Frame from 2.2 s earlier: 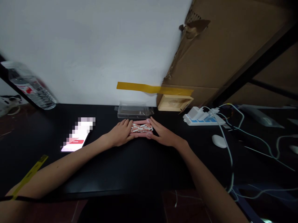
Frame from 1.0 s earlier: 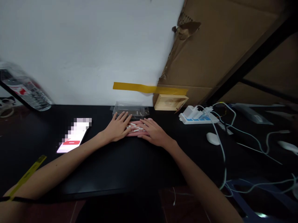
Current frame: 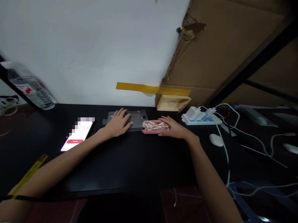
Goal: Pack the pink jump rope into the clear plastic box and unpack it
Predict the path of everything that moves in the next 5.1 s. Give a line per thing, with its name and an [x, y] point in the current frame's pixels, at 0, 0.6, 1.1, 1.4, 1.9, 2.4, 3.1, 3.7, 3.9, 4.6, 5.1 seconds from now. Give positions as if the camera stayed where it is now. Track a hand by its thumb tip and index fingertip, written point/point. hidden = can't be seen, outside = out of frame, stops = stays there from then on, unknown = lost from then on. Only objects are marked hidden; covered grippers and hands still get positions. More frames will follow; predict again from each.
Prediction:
pink beaded jump rope: [156, 127] [153, 126] [145, 126] [147, 126] [146, 126] [140, 127] [138, 126] [136, 126] [136, 126] [135, 122] [135, 125]
clear plastic box: [127, 120] [132, 126] stops
left hand: [132, 122]/[131, 116] [136, 130]/[138, 119] [136, 128]/[138, 118] [135, 128]/[137, 118] [135, 128]/[137, 118] [135, 129]/[137, 118] [136, 129]/[138, 119] [139, 137]/[138, 118] [139, 137]/[139, 119] [139, 133]/[138, 113] [139, 135]/[138, 117]
right hand: [159, 134]/[157, 118] [155, 134]/[154, 118] [150, 125]/[149, 115] [155, 127]/[154, 115] [158, 134]/[155, 118] [148, 134]/[146, 120] [147, 129]/[145, 121] [149, 129]/[146, 122] [146, 131]/[143, 124] [151, 123]/[147, 123] [145, 141]/[143, 122]

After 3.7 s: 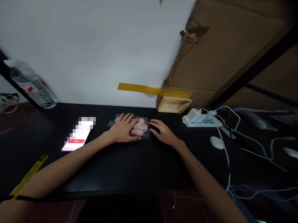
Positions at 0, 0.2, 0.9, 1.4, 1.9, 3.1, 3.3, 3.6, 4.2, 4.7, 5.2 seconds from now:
pink beaded jump rope: [137, 127] [137, 127] [137, 123] [137, 126] [137, 126] [138, 126] [139, 127] [142, 127] stops
clear plastic box: [132, 126] [132, 127] [132, 124] [131, 125] [132, 126] [139, 128] [141, 128] [144, 127] stops
left hand: [140, 138]/[139, 119] [140, 138]/[140, 120] [140, 133]/[139, 114] [141, 136]/[140, 118] [141, 137]/[139, 119] [133, 123]/[135, 121] [130, 124]/[134, 121] [133, 129]/[136, 119] [135, 131]/[136, 120] stops
right hand: [150, 130]/[147, 123] [148, 132]/[144, 125] [153, 124]/[148, 124] [146, 142]/[144, 123] [143, 139]/[145, 122] [153, 129]/[152, 120] [153, 135]/[151, 121] [153, 136]/[152, 120] [158, 135]/[155, 120] stops

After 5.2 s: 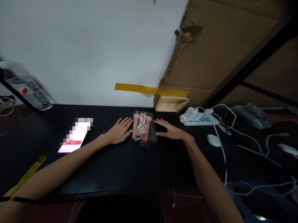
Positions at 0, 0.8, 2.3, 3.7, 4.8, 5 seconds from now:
clear plastic box: [144, 128] [144, 127] [142, 128] [135, 125] stops
left hand: [132, 131]/[134, 121] [132, 131]/[133, 121] [134, 128]/[136, 121] [137, 136]/[137, 118] [136, 136]/[137, 118] unknown
right hand: [155, 134]/[152, 120] [155, 134]/[152, 119] [154, 129]/[155, 116] [150, 137]/[148, 120] [148, 130]/[146, 124] [148, 128]/[146, 125]

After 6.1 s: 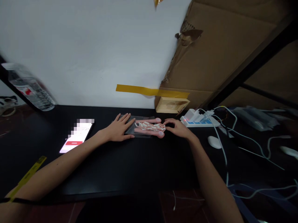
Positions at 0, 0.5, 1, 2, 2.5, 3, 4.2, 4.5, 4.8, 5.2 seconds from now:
pink beaded jump rope: [150, 128] [149, 128] [152, 125] [157, 127] [140, 131] stops
clear plastic box: [134, 126] [133, 126] [133, 123] [130, 113] [144, 115] stops
left hand: [134, 136]/[134, 119] [134, 135]/[135, 119] [134, 131]/[134, 118] [126, 121]/[130, 115] [134, 119]/[136, 114] [137, 137]/[140, 125] [139, 140]/[138, 125] [139, 139]/[138, 125] [139, 139]/[139, 125] [141, 141]/[138, 124]
right hand: [165, 126]/[162, 124] [154, 136]/[150, 120] [157, 133]/[154, 121] [160, 136]/[158, 122] [141, 139]/[139, 124] [150, 139]/[148, 121] [145, 139]/[145, 121] [145, 139]/[144, 121] [146, 139]/[144, 121] [145, 145]/[144, 121]

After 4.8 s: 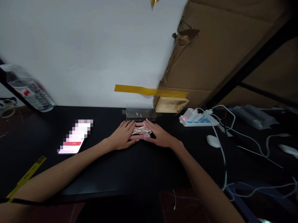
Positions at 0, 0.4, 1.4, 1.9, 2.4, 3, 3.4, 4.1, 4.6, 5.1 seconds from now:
pink beaded jump rope: [140, 131] [141, 132] [141, 123] [137, 133] stops
left hand: [138, 139]/[138, 125] [140, 141]/[137, 124] [136, 132]/[138, 125] [141, 138]/[148, 139] [142, 133]/[148, 136] [142, 133]/[152, 135] [140, 132]/[150, 135] [141, 131]/[153, 135] stops
right hand: [144, 139]/[143, 121] [144, 145]/[143, 121] [151, 130]/[143, 117] [138, 114]/[127, 112] [147, 108]/[129, 114] [142, 112]/[129, 114] [144, 113]/[128, 114] [145, 109]/[128, 114] stops

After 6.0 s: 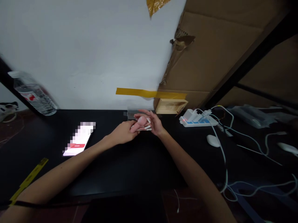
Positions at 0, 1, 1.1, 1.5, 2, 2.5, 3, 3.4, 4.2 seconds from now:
pink beaded jump rope: [142, 123] [139, 132] [139, 132] [142, 131] [142, 132] [142, 132] [145, 132] [153, 132] [156, 131]
clear plastic box: [137, 113] [137, 113] [137, 113] [137, 113] [137, 113] [137, 113] [137, 113] [141, 116] [129, 120]
left hand: [140, 132]/[140, 128] [137, 138]/[136, 126] [137, 138]/[137, 127] [137, 135]/[139, 126] [137, 136]/[136, 125] [140, 136]/[139, 125] [136, 130]/[135, 119] [133, 126]/[133, 115] [128, 123]/[125, 116]
right hand: [149, 110]/[139, 111] [146, 136]/[142, 125] [147, 135]/[143, 124] [148, 135]/[145, 123] [149, 134]/[146, 122] [143, 140]/[140, 125] [152, 139]/[147, 127] [156, 141]/[152, 126] [158, 139]/[157, 122]

